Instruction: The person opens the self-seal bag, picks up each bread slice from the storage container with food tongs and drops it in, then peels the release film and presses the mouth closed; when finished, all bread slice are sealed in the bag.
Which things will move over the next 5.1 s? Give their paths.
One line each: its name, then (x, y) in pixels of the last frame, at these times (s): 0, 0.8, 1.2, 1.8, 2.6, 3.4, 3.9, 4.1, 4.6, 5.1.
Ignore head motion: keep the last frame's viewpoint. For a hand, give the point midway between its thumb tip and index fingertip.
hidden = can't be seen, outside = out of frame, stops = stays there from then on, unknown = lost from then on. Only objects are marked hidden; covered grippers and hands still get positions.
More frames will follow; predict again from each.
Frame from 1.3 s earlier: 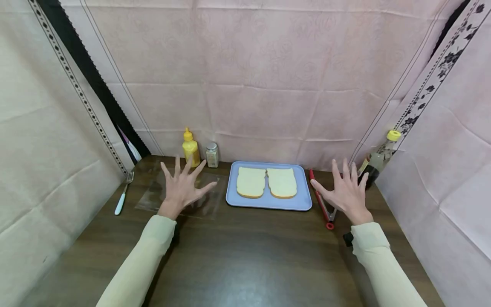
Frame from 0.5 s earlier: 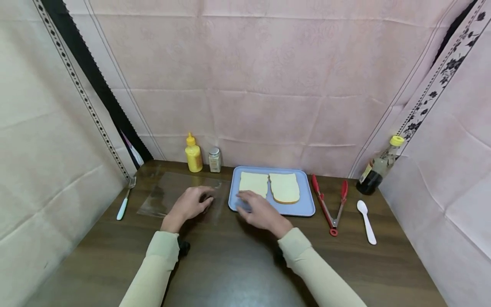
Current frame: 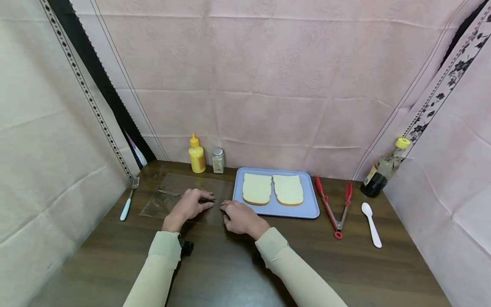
clear plastic self-seal bag: (185, 197) (191, 188) stops
red and steel food tongs: (336, 206) (336, 206) (336, 206) (336, 206) (336, 206) (338, 207) (341, 206) (340, 205) (304, 208) (302, 213)
left hand: (212, 201) (200, 179) (202, 182) stops
right hand: (220, 212) (223, 212) (226, 206) (276, 202) (337, 206) (335, 211) (336, 211) (333, 209) (302, 211) (300, 217)

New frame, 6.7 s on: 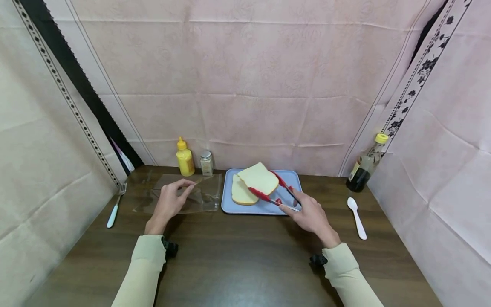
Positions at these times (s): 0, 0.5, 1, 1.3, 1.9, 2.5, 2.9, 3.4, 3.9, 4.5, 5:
red and steel food tongs: (285, 197) (261, 203) (258, 201) (256, 201) (249, 203) (237, 204) (236, 202) (234, 205) (230, 207) (231, 206) (226, 204)
white bread slice: (259, 178) (225, 189) (221, 186) (221, 188) (213, 193) (205, 193) (207, 191) (206, 194) (203, 199) stops
right hand: (284, 197) (258, 204) (253, 200) (253, 202) (246, 204) (235, 204) (235, 202) (231, 206) (229, 208) (230, 206) (225, 206)

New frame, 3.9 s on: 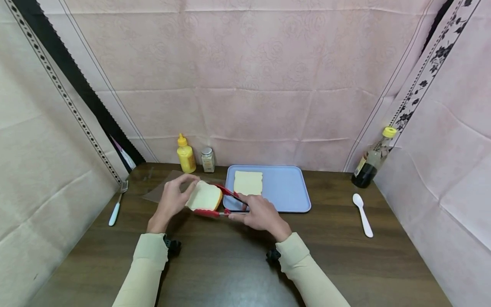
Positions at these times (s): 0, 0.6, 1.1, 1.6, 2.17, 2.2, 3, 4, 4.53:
red and steel food tongs: (231, 206) (232, 204) (227, 203) (221, 202) (218, 202) (218, 201) (214, 201) (222, 200) (247, 200)
white bread slice: (204, 197) (204, 196) (202, 197) (195, 198) (190, 198) (190, 197) (184, 195) stops
right hand: (230, 206) (231, 204) (226, 204) (219, 201) (217, 200) (216, 200) (211, 200) (220, 203) (246, 203)

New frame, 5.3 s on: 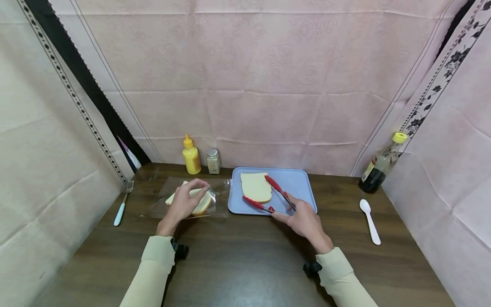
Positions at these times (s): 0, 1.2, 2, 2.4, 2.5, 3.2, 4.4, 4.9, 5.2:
red and steel food tongs: (278, 202) (281, 199) (286, 197) (282, 199) (281, 199) (271, 208) (238, 204) (230, 203) (232, 202)
white bread slice: (256, 188) (260, 184) (256, 183) (250, 190) (248, 190) (237, 202) (212, 198) (205, 197) (208, 196)
right hand: (278, 204) (279, 202) (286, 198) (283, 202) (281, 203) (271, 210) (239, 206) (230, 204) (233, 204)

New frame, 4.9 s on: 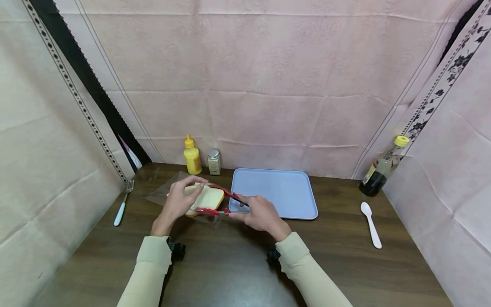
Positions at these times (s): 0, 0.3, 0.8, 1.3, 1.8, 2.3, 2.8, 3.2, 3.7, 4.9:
red and steel food tongs: (230, 204) (233, 203) (226, 206) (222, 207) (217, 206) (215, 207) (216, 208) (220, 209) (221, 208) (278, 206)
white bread slice: (206, 198) (208, 197) (203, 200) (194, 199) (191, 195) (189, 196) (190, 196) (191, 198) (192, 198) (182, 197)
left hand: (203, 184) (203, 184) (209, 189) stops
right hand: (231, 206) (234, 206) (228, 205) (222, 206) (216, 208) (215, 210) (218, 207) (220, 207) (220, 207) (280, 209)

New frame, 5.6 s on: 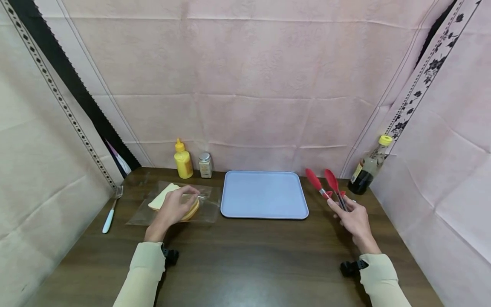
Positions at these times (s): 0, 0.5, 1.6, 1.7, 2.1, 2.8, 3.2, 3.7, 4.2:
red and steel food tongs: (333, 194) (333, 200) (329, 205) stops
left hand: (197, 195) (196, 195) (193, 192) (192, 192) (193, 195) (191, 190) (194, 186) (209, 178) (210, 188)
right hand: (333, 196) (333, 200) (332, 206) (332, 206) (330, 207) (334, 197) (292, 178) (228, 190) (212, 193)

